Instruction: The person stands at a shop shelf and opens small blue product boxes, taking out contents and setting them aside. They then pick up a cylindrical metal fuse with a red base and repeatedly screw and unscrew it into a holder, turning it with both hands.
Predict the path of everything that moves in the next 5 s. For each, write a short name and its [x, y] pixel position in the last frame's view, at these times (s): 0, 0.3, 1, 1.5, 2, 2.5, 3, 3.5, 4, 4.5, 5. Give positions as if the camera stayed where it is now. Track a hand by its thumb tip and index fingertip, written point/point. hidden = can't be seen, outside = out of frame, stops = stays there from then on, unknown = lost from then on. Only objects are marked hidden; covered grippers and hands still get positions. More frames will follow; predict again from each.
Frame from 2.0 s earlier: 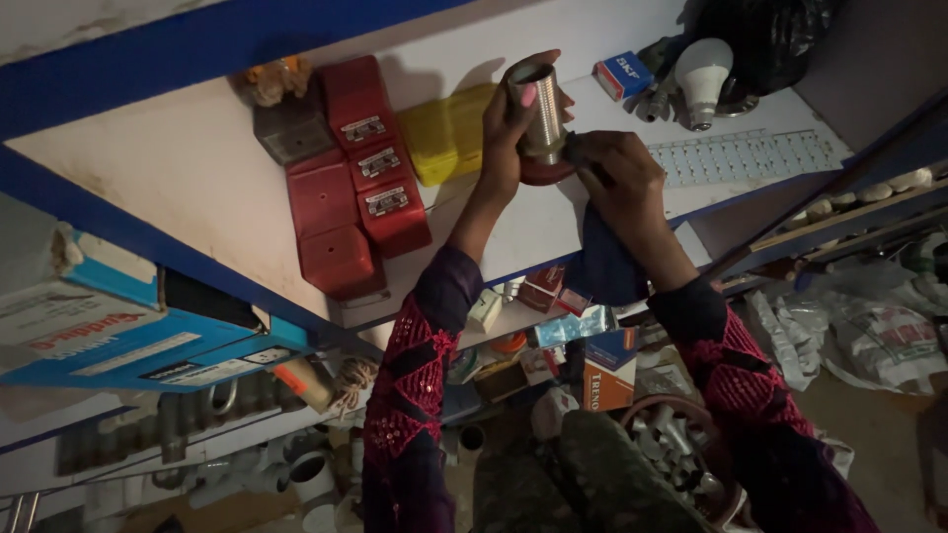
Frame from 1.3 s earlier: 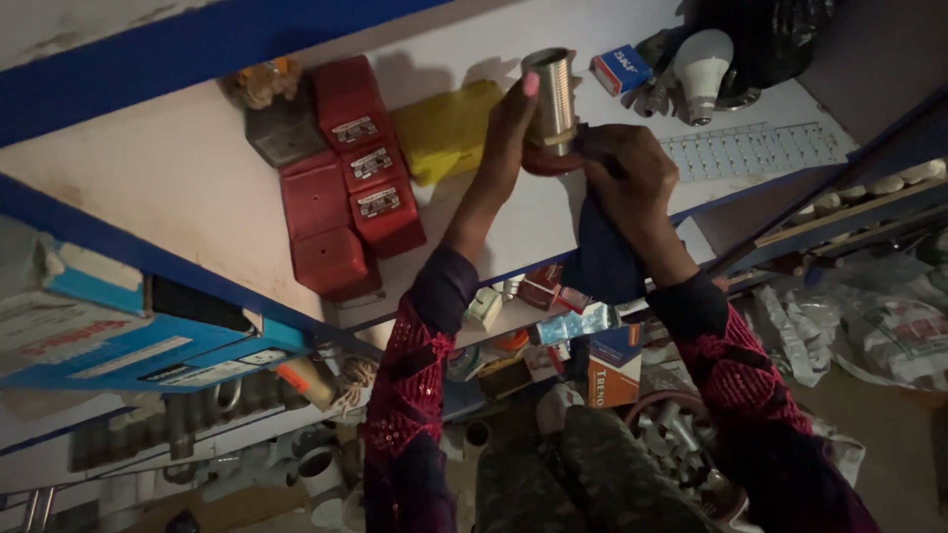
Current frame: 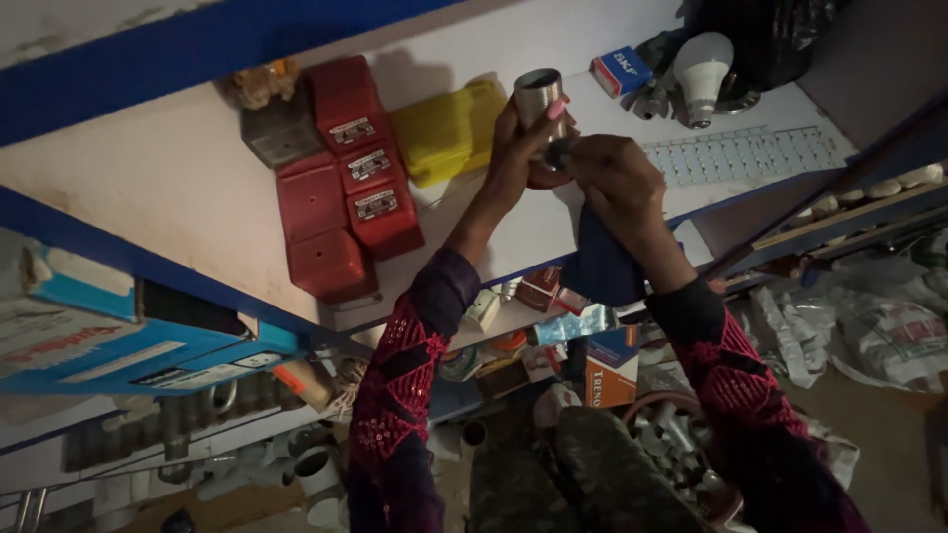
threaded metal drain fitting with red washer: [545, 129] [545, 128] [555, 130] [559, 127] [553, 126] [541, 109] [542, 112] [568, 136] stops
left hand: [557, 107]/[562, 98] [551, 104]/[560, 94] [538, 95]/[573, 73] [567, 120]/[565, 75] [535, 95]/[563, 64] [506, 84]/[523, 60] [502, 84]/[523, 68] [551, 94]/[558, 99] [565, 102]/[560, 103] [567, 99]/[572, 107] [564, 96]/[566, 101]
right hand: [581, 165]/[574, 148] [589, 159]/[585, 144] [589, 161]/[586, 148] [596, 151]/[593, 139] [595, 155]/[590, 144] [585, 172]/[577, 160] [575, 177]/[568, 164] [580, 180]/[572, 168] [595, 168]/[598, 158] [574, 206]/[564, 196] [579, 190]/[570, 180]

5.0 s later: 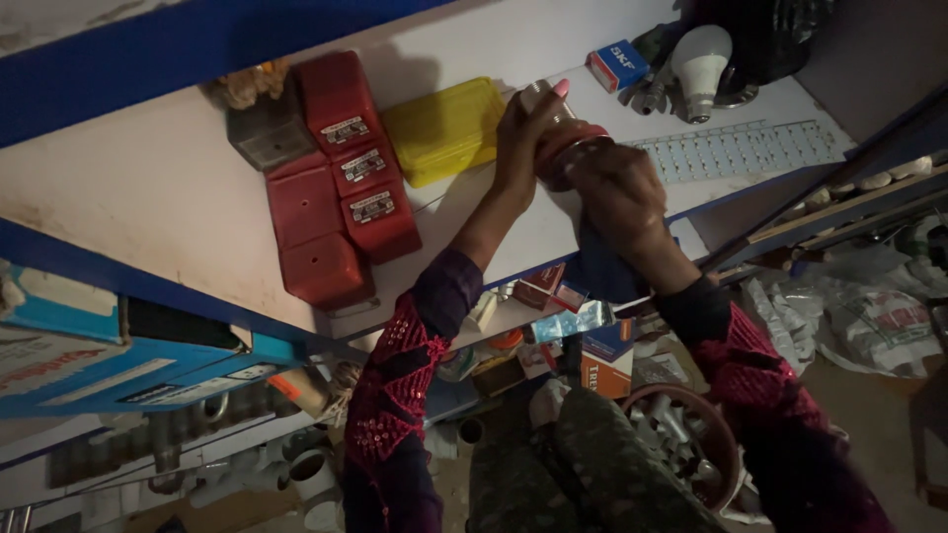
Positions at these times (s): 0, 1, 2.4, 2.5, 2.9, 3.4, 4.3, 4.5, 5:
threaded metal drain fitting with red washer: [560, 135] [561, 121] [540, 128] [541, 130] [529, 132] [553, 128] [546, 121] [550, 123] [547, 114]
left hand: [558, 91]/[559, 95] [564, 81]/[571, 86] [529, 79]/[526, 79] [522, 82]/[523, 80] [520, 99]/[522, 76] [548, 87]/[539, 75] [562, 92]/[524, 49] [563, 94]/[527, 45] [542, 86]/[550, 52]
right hand: [574, 185]/[565, 175] [588, 165]/[576, 156] [577, 165]/[579, 159] [570, 174]/[571, 170] [568, 189]/[570, 189] [583, 190]/[589, 183] [595, 174]/[597, 160] stops

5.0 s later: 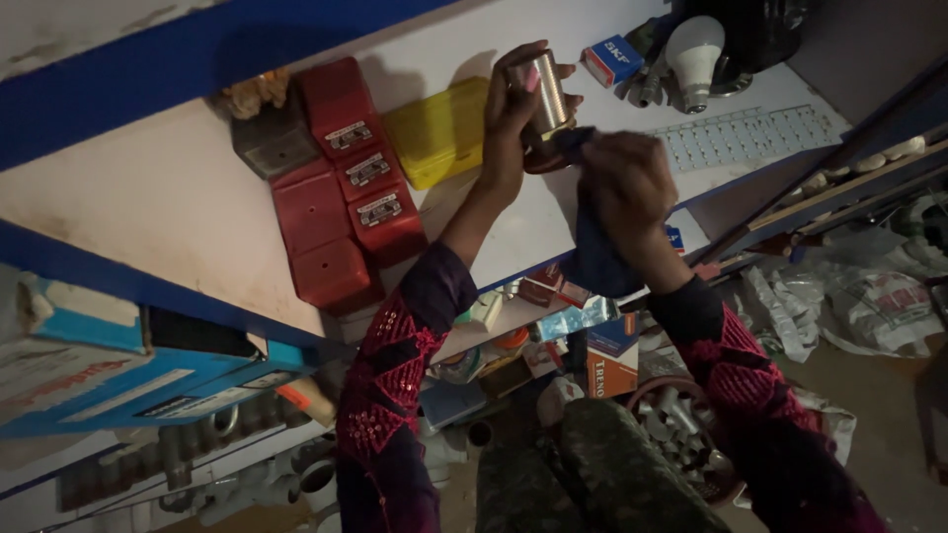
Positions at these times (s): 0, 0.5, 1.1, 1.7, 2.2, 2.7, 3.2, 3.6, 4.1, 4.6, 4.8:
threaded metal drain fitting with red washer: [542, 111] [543, 116] [579, 146] [572, 156] [576, 138] [572, 152] [565, 149] [564, 154] [575, 145] [599, 125] [607, 130]
dark blue cloth: [600, 244] [600, 237] [603, 254] [605, 237] [602, 242] [602, 236] [601, 245] [600, 237] [621, 214] [623, 240] [624, 238]
left hand: [536, 84]/[542, 50] [530, 91]/[541, 53] [578, 135]/[586, 93] [590, 145]/[590, 106] [582, 144]/[589, 84] [565, 112]/[596, 98] [565, 103]/[588, 105] [562, 108]/[591, 111] [571, 127]/[575, 83] [606, 147]/[608, 90] [593, 142]/[616, 97]
right hand: [585, 168]/[586, 156] [610, 150]/[608, 138] [600, 156]/[602, 147] [616, 146]/[621, 133] [603, 154]/[607, 137] [612, 146]/[612, 130] [592, 162]/[590, 147] [602, 165]/[595, 145] [649, 106]/[657, 92] [631, 118]/[615, 115] [623, 131]/[607, 126]

